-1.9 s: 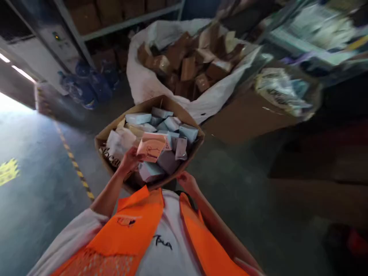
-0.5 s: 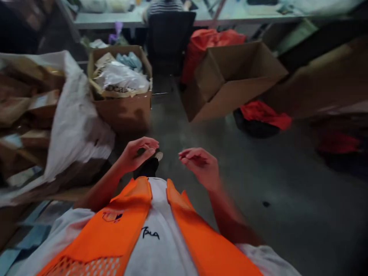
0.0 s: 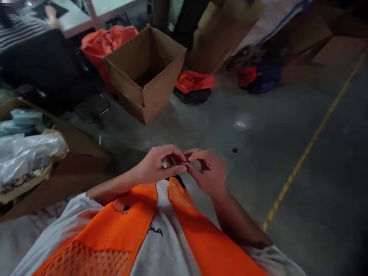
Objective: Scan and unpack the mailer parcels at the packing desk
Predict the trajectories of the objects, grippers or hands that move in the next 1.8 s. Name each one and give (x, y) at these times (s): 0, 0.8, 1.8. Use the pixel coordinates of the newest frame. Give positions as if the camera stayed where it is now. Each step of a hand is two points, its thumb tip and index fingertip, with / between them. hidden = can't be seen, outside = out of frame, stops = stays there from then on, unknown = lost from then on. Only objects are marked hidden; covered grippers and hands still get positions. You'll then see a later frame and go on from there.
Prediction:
left hand: (188, 170)/(185, 163) (246, 120)/(236, 118) outside/(215, 1)
right hand: (183, 163)/(186, 162) (237, 120)/(241, 117) outside

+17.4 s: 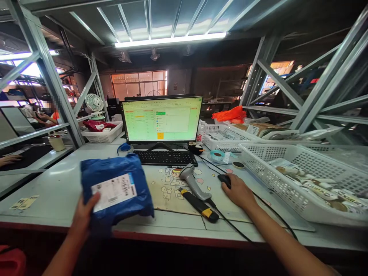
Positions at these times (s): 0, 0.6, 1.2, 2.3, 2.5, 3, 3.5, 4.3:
blue plastic mailer: (115, 192) (138, 194) (137, 194) (138, 192) (137, 192) (137, 192) (137, 189) (136, 184)
grey barcode scanner: (194, 182) (194, 182) (194, 182) (194, 182) (194, 182) (194, 182) (192, 180) (183, 177)
left hand: (108, 188)/(104, 184) (122, 186)/(119, 182) (121, 186)/(119, 182) (121, 186)/(119, 182) (121, 186)/(119, 182) (120, 187)/(118, 180) (114, 185)/(117, 181) (122, 177)/(117, 171)
right hand: (223, 181)/(225, 176) (222, 180)/(225, 176) (222, 180)/(223, 175) (222, 180)/(222, 175) (221, 181)/(221, 175) (220, 182)/(221, 176) (193, 183)/(201, 179) (188, 190)/(191, 186)

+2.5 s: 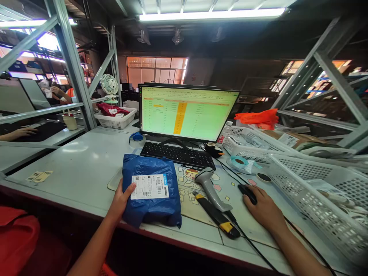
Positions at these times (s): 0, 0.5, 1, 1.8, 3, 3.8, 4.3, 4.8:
blue plastic mailer: (151, 189) (150, 190) (150, 186) (151, 182) (138, 186) (132, 198) (131, 201) (136, 198)
grey barcode scanner: (211, 189) (211, 189) (210, 185) (217, 186) hidden (221, 211) stops
black and yellow utility knife: (217, 215) (217, 215) (217, 215) (217, 215) (217, 215) (206, 205) (118, 188) (188, 185)
left hand: (134, 181)/(131, 175) (134, 182)/(131, 173) (128, 178)/(130, 173) (138, 172)/(131, 163) (120, 181)/(118, 176) (122, 227)/(131, 206) (126, 219)/(130, 222) (126, 226)/(128, 228)
right hand: (244, 193)/(245, 186) (243, 194)/(244, 187) (213, 190)/(220, 186) (220, 205)/(220, 199) (188, 163)/(193, 161) (206, 211)/(204, 199) (120, 184)/(120, 188) (187, 187)/(188, 188)

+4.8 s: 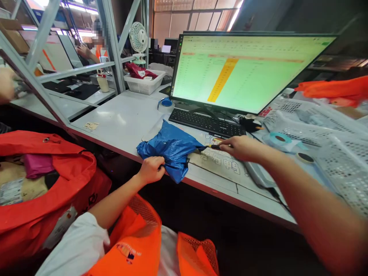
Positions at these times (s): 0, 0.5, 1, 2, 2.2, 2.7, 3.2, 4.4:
blue plastic mailer: (170, 149) (173, 150) (174, 154) (163, 163) (160, 164) (156, 163) (157, 152) (154, 182)
black and yellow utility knife: (220, 146) (223, 156) (229, 161) stops
plastic-wrapped white and pink box: hidden hidden hidden (171, 157) (170, 159) (167, 157) (165, 159) (157, 210)
left hand: (162, 165)/(163, 167) (183, 153)/(176, 146) (181, 155)/(177, 153) (174, 193)/(165, 194) (165, 197)/(157, 198) (171, 199)/(169, 193) (149, 170)/(147, 178) (152, 215)/(164, 193)
right hand: (218, 148)/(218, 149) (224, 158)/(225, 153) (173, 144)/(167, 133) (169, 141)/(167, 132) (170, 141)/(167, 134) (170, 139)/(167, 133) (169, 141)/(167, 134) (166, 208)/(170, 169)

